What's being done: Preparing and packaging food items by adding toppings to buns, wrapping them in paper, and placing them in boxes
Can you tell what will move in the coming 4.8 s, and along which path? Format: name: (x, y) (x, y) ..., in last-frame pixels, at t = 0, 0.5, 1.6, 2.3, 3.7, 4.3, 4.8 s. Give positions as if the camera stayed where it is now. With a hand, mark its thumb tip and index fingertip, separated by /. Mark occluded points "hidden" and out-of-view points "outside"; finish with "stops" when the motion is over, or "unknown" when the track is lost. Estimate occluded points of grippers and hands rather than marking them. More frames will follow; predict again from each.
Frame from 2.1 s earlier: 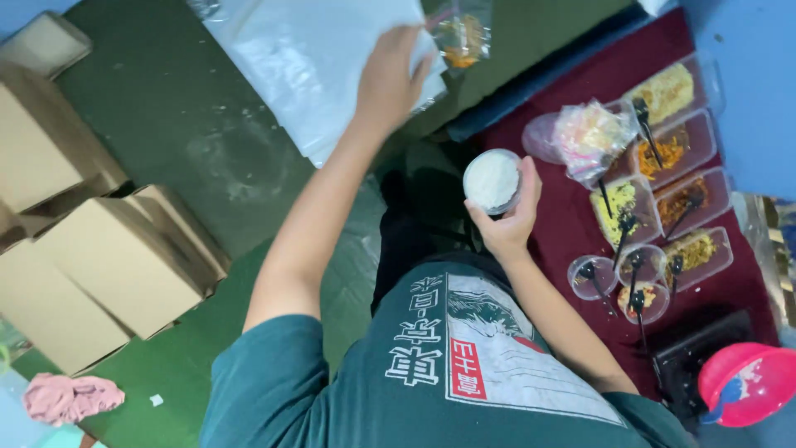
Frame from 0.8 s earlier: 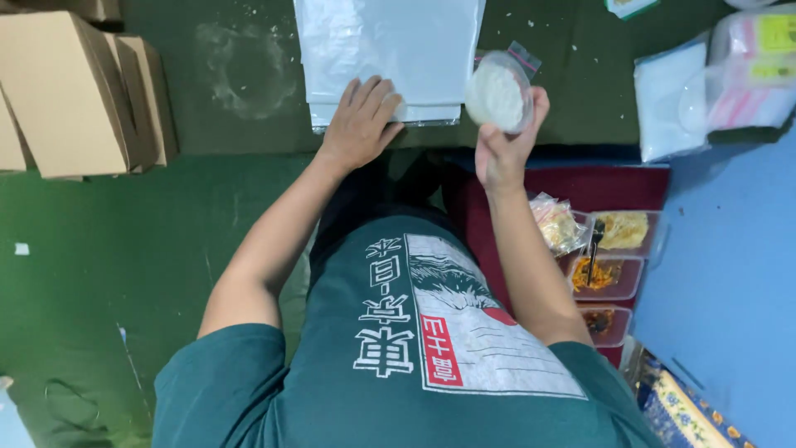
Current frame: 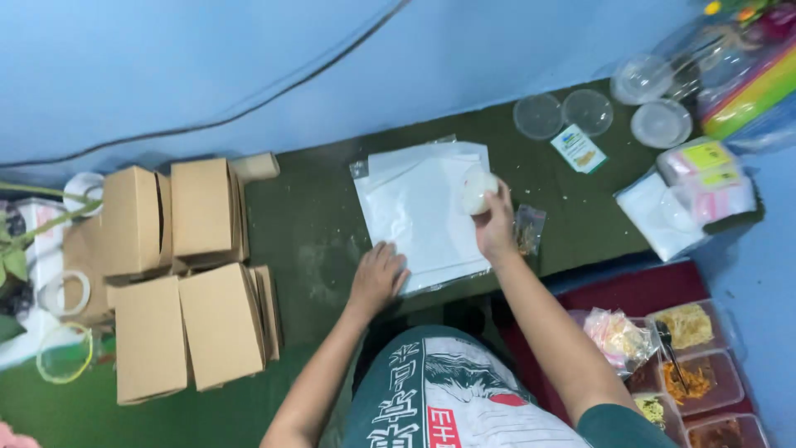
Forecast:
clear plastic cup: (480, 192) (431, 223) (572, 202) (567, 211) stops
round portion of white rice: (476, 192) (424, 226) stops
white wrapping paper sheet: (425, 214) (425, 214) (425, 214) (428, 220) (424, 232) stops
left hand: (408, 270)/(403, 256) (405, 272)/(401, 261) (412, 274)/(411, 264) (407, 263)/(404, 272) (411, 276)/(407, 277) (421, 276)/(397, 264) (410, 250)/(398, 248)
right hand: (487, 191)/(495, 174) (421, 237)/(425, 202) (557, 210)/(597, 189) (480, 255)/(496, 233) (443, 279)/(446, 264) (438, 267)/(443, 263) (439, 245)/(448, 241)

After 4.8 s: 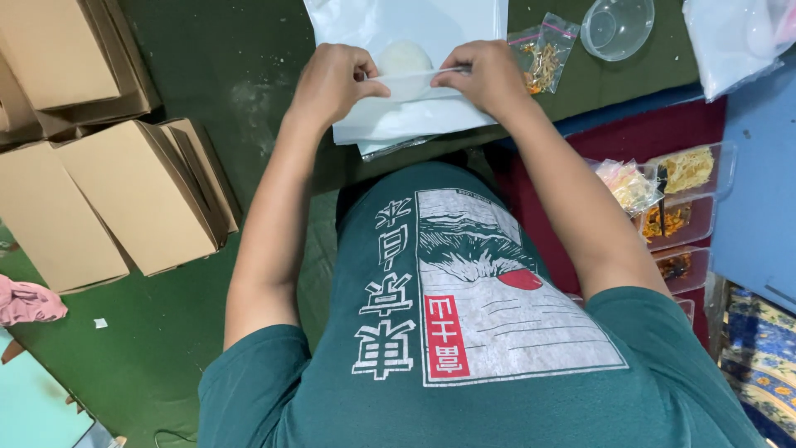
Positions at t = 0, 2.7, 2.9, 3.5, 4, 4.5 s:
right hand: (431, 83)/(442, 77) (416, 98)/(401, 64) (416, 98)/(401, 63) (415, 94)/(412, 84) (402, 100)/(394, 53) (406, 101)/(393, 61)

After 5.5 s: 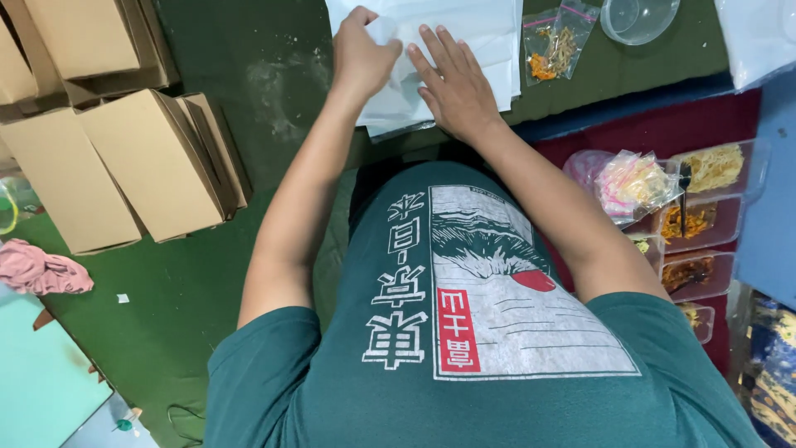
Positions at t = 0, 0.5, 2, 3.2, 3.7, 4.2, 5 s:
white wrapping paper sheet: (408, 52) (425, 54) (423, 46) (450, 44) (454, 41) (453, 40) (432, 42)
left hand: (396, 44)/(383, 34) (405, 44)/(415, 32) (424, 4)/(395, 10) (431, 52)/(426, 40) (429, 51)/(425, 38) (431, 50)/(426, 33) (421, 54)/(426, 28)
right hand: (422, 87)/(410, 48) (441, 76)/(433, 47) (431, 39)/(447, 64) (469, 24)/(478, 4) (483, 13)/outside (481, 30)/(491, 4) (429, 24)/(442, 18)

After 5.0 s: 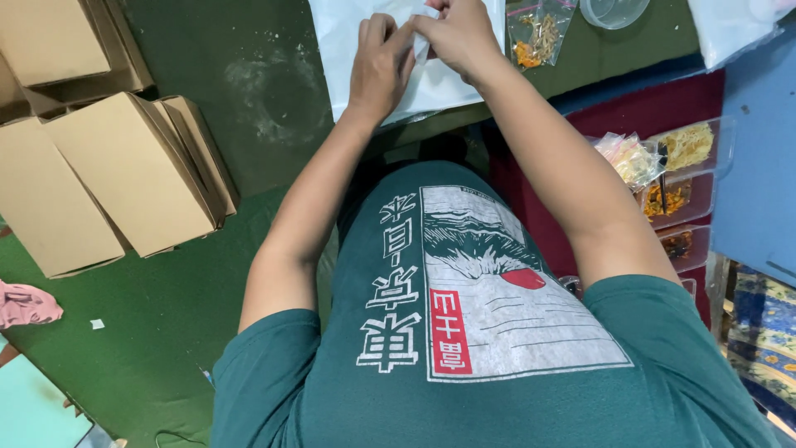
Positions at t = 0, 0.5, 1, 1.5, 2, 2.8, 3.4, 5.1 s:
white wrapping paper sheet: (419, 37) (399, 47) (401, 45) (400, 44) (403, 43) (416, 18) (401, 30) (400, 38)
left hand: (408, 49)/(413, 23) (393, 27)/(372, 12) (389, 20)/(371, 12) (377, 15)/(370, 14) (380, 29)/(387, 30) (389, 28)/(393, 17) (396, 43)/(373, 40) unknown
right hand: (414, 19)/(427, 12) (411, 19)/(394, 22) (406, 88)/(399, 49) (402, 92)/(397, 49) (414, 74)/(407, 51) (425, 53)/outside (408, 34)/outside (416, 63)/(399, 30)

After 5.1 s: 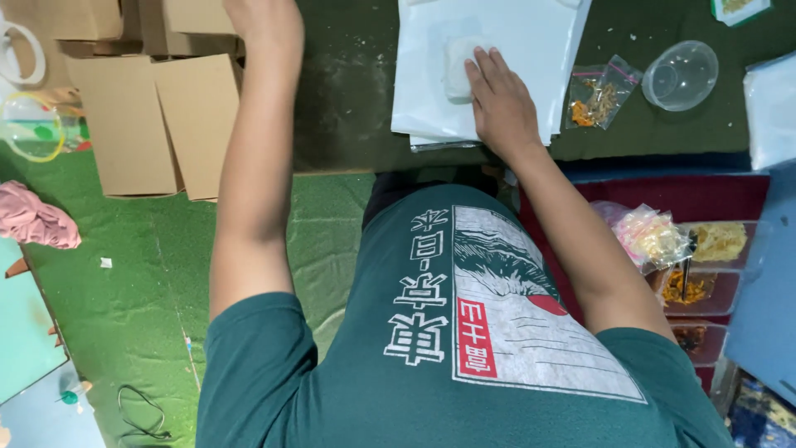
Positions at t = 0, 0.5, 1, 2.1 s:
brown cardboard food box: hidden (359, 53) (358, 47) (331, 66)
right hand: (475, 93)/(468, 61) (474, 99)/(465, 63) (410, 118)/(396, 81) (406, 112)/(401, 74)

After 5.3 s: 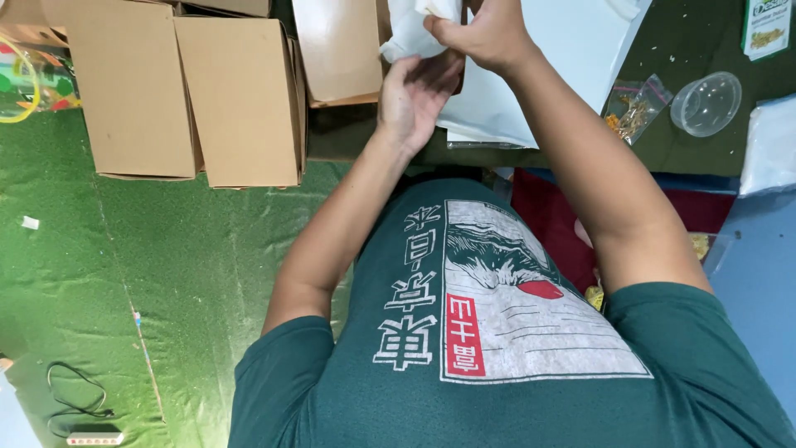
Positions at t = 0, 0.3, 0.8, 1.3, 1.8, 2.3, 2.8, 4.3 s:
white wrapping paper sheet: (419, 25) (427, 26) (431, 35) (419, 8) (435, 7) (427, 4) (439, 8) (439, 8)
brown cardboard food box: (371, 50) (371, 50) (371, 50) (379, 44) (384, 34) (397, 39) (419, 29) (419, 29)
small zip bags of toppings: (634, 115) (634, 115) (634, 115) (634, 115) (634, 115) (634, 115) (634, 115) (574, 102)
left hand: (419, 58)/(443, 49) (419, 37)/(414, 21) (411, 43)/(418, 19) outside (429, 6)/outside (438, 42)/(448, 14) (589, 97)/(602, 76) (565, 82)/(559, 49)
right hand: (431, 19)/outside (443, 60)/(422, 0) (447, 67)/outside (444, 53)/outside (449, 85)/(462, 40) (458, 104)/(469, 51) (651, 138)/(676, 125) (584, 87)/(589, 88)

